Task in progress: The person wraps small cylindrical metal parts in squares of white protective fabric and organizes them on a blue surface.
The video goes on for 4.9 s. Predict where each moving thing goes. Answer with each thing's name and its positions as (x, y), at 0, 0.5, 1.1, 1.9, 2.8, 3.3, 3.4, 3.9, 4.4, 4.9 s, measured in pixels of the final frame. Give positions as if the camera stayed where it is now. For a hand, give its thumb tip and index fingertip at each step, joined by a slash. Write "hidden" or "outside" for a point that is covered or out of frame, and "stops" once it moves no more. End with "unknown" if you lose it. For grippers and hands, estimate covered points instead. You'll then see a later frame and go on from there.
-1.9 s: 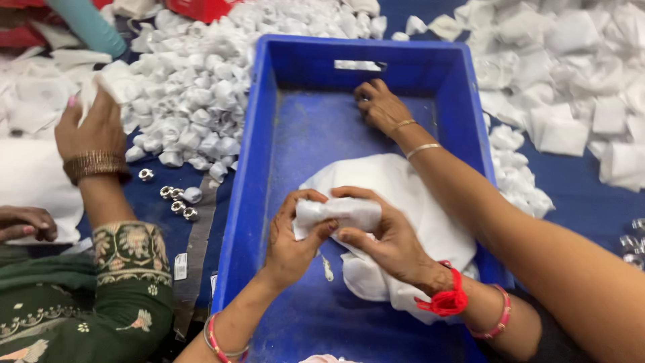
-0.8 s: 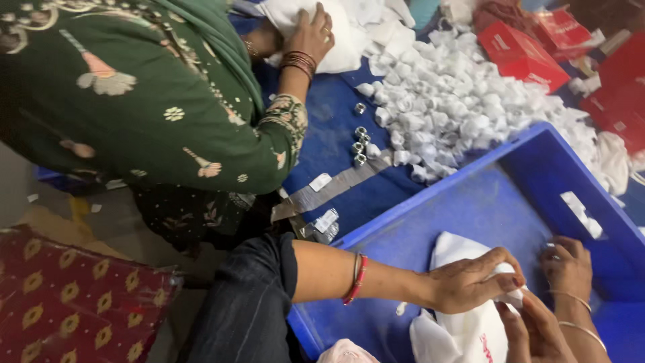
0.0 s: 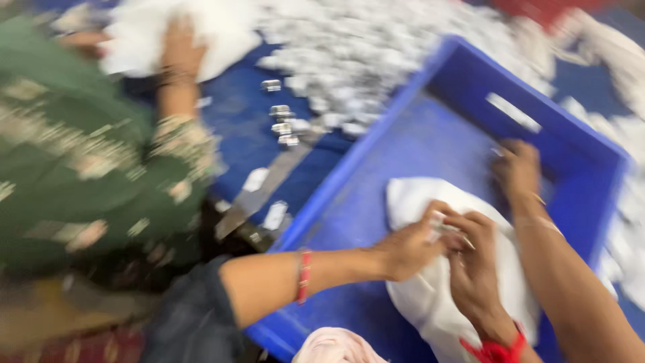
small white fabric wrapper: (441, 228) (424, 257) hidden hidden hidden hidden hidden hidden hidden hidden
small white fabric wrapper: hidden hidden hidden (424, 221) (413, 219) (426, 200) (417, 199) (389, 191) (417, 248) (405, 308)
left hand: (454, 238)/(452, 213) (388, 262)/(373, 238) (408, 227)/(413, 209) (418, 224)/(418, 186) (393, 209)/(392, 193) (407, 207)/(406, 164) (402, 201)/(403, 168) (396, 192)/(390, 177) (416, 265)/(403, 250) (403, 308)/(404, 298)
right hand: (453, 240)/(446, 220) (438, 258)/(416, 256) (440, 182)/(445, 160) (463, 230)/(468, 217) (435, 221)/(438, 229) (446, 232)/(447, 220) (440, 229)/(438, 221) (597, 252)/(592, 238) (557, 303)/(567, 299) (558, 314)/(564, 311)

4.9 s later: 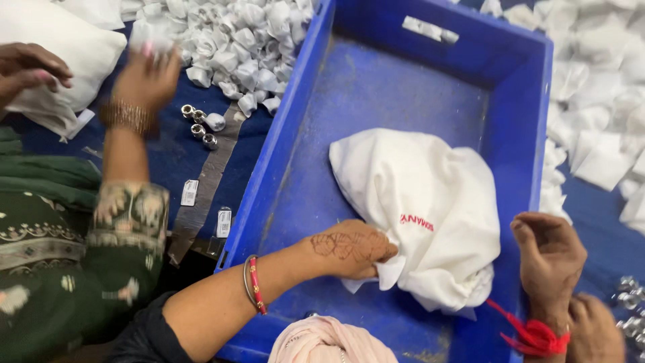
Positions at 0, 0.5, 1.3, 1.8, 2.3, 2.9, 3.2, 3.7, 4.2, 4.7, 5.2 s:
small white fabric wrapper: (383, 270) (380, 265) (401, 267) (405, 277) (390, 273) (393, 271) (367, 183) (353, 166) (374, 199) (406, 212) (392, 206)
small chrome cylindrical part: outside outside outside outside outside outside outside (431, 203) hidden hidden hidden
left hand: (381, 271)/(379, 261) (378, 269)/(374, 260) (390, 273)/(397, 264) (390, 277)/(398, 265) (381, 275)/(386, 264) (382, 271)/(392, 258) (384, 199)/(384, 185) (350, 157)/(357, 155) (393, 224)/(379, 183) (400, 224)/(397, 183) (394, 190)/(397, 181)
right hand: (519, 223)/(524, 219) (581, 298)/(587, 294) (551, 296)/(553, 292) (635, 323)/(638, 320) outside outside outside (427, 217)/(411, 194) (397, 204)/(434, 181) (403, 203)/(418, 198) (395, 239)/(391, 196)

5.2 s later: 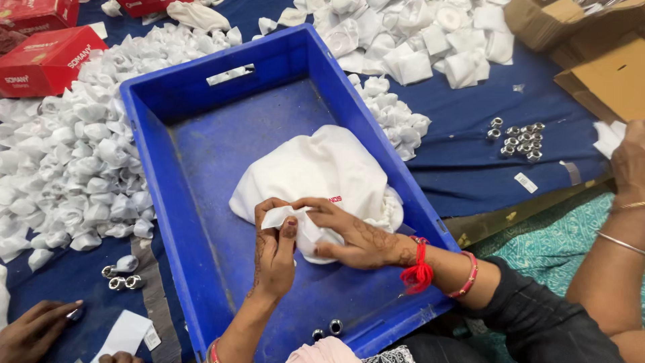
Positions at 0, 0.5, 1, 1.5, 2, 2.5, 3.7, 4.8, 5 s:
white drawstring cloth bag with red logo: (317, 184) (317, 184) (317, 184) (317, 184) (317, 184) (317, 184) (309, 182) (310, 176) (302, 178)
small white fabric wrapper: (300, 230) (295, 218) (295, 213) (286, 207) (304, 208) (285, 181) hidden hidden hidden
left hand: (292, 217)/(291, 207) (276, 217)/(297, 211) (285, 208)/(302, 198) (277, 198)/(285, 199) (301, 213)/(298, 198) (308, 214)/(305, 215) (316, 288)/(321, 252) (267, 179)/(269, 181) (279, 182)/(278, 181)
right hand: (321, 253)/(294, 222) (302, 219)/(304, 206) (303, 221)/(299, 210) (299, 215)/(296, 207) (302, 214)/(295, 186) (294, 173)/(271, 179) (327, 211)/(319, 200) (315, 230)/(296, 218) (308, 215)/(301, 207)

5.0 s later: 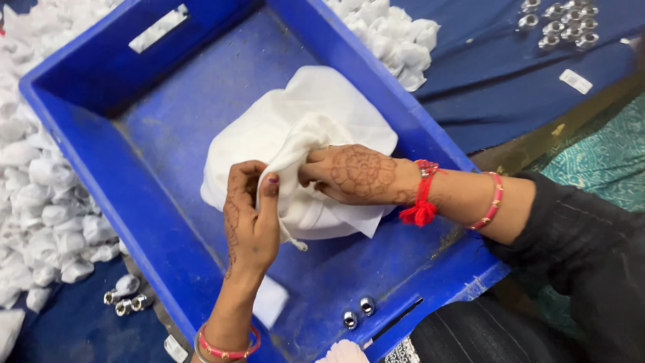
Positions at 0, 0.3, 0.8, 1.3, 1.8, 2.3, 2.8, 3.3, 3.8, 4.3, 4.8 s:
white drawstring cloth bag with red logo: (299, 153) (286, 155) (312, 158) (309, 165) (319, 174) stops
bunch of white fabric pieces: (268, 299) (268, 299) (268, 299) (180, 179) (142, 199) (183, 229) (268, 198) (218, 200) (157, 234) (275, 209) (273, 212)
small white fabric wrapper: hidden hidden hidden hidden (349, 195) (310, 280) (332, 239) (292, 194) (309, 173) stops
left hand: (272, 173)/(270, 169) (262, 184)/(263, 180) (235, 192)/(223, 170) (207, 178)/(189, 163) (178, 163)/(173, 151) (239, 165)/(238, 136) (319, 182)/(290, 163) (265, 163)/(245, 170) (167, 195)/(132, 187) (317, 213)/(284, 173) (295, 186)/(292, 194)
right hand: (317, 193)/(307, 185) (318, 210)/(296, 197) (328, 186)/(325, 181) (333, 194)/(319, 180) (336, 169)/(322, 152) (347, 164)/(353, 142) (321, 180)/(294, 164) (309, 195)/(287, 127) (317, 159)/(308, 142) (331, 158)/(320, 151) (326, 164)/(317, 160)

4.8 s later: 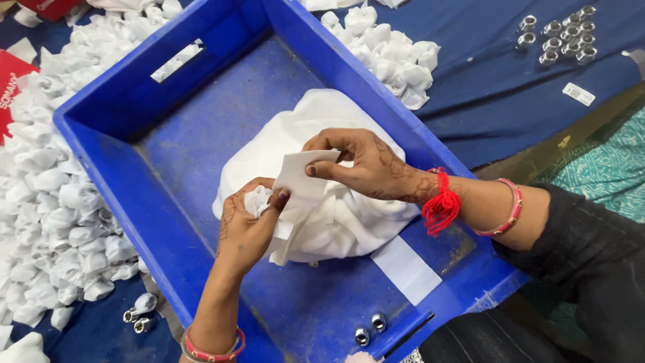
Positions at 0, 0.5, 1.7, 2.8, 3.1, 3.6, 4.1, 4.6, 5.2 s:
small chrome cylindrical part: (525, 40) (525, 40) (525, 40) (526, 49) (524, 41) (302, 156) (289, 166) hidden hidden
bunch of white fabric pieces: (260, 204) (236, 198) (249, 197) (216, 217) (216, 216) (233, 207) (239, 210) (282, 219) (300, 214)
small white fabric wrapper: (305, 176) (278, 177) (283, 172) (217, 170) (210, 169) (227, 162) (236, 164) (267, 184) (286, 176)
left hand: (289, 189)/(287, 198) (263, 176)/(262, 196) (287, 188)/(269, 167) (214, 188)/(211, 178) (215, 181)/(211, 170) (221, 176)/(227, 165) (250, 188)/(245, 176) (299, 195)/(295, 177) (329, 203)/(314, 191)
right hand: (315, 166)/(308, 164) (323, 139)/(314, 128) (315, 158)/(305, 140) (525, 58)/(532, 49) (524, 46)/(537, 39) (297, 186)/(290, 155) (293, 175)/(278, 160) (279, 180)/(263, 146) (290, 164)/(287, 143)

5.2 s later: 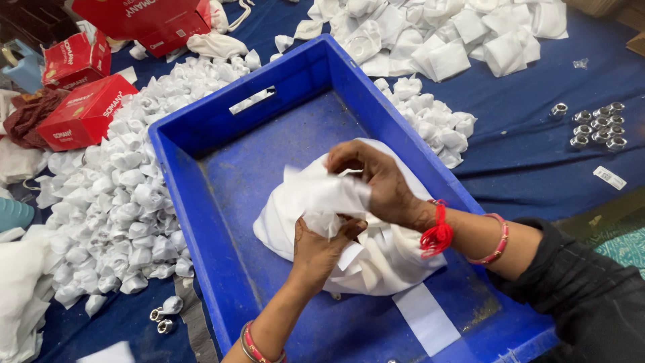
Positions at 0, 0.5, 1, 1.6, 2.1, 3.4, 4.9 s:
bunch of white fabric pieces: (333, 232) (300, 239) (272, 233) (306, 244) (306, 241) (312, 236) (273, 220)
small white fabric wrapper: (328, 194) (339, 220) (305, 225) (323, 218) (311, 211) (306, 207) hidden
left hand: (360, 225)/(347, 214) (322, 220)/(309, 198) (286, 214)/(276, 200) (314, 226)/(307, 208) (311, 223)/(303, 206) (317, 215)/(301, 191) (261, 196)/(248, 186)
right hand: (335, 182)/(334, 165) (327, 218)/(338, 204) (328, 240)/(295, 212) (325, 218)/(323, 203) (327, 213)/(326, 190) (324, 211)/(292, 186) (303, 213)/(301, 200)

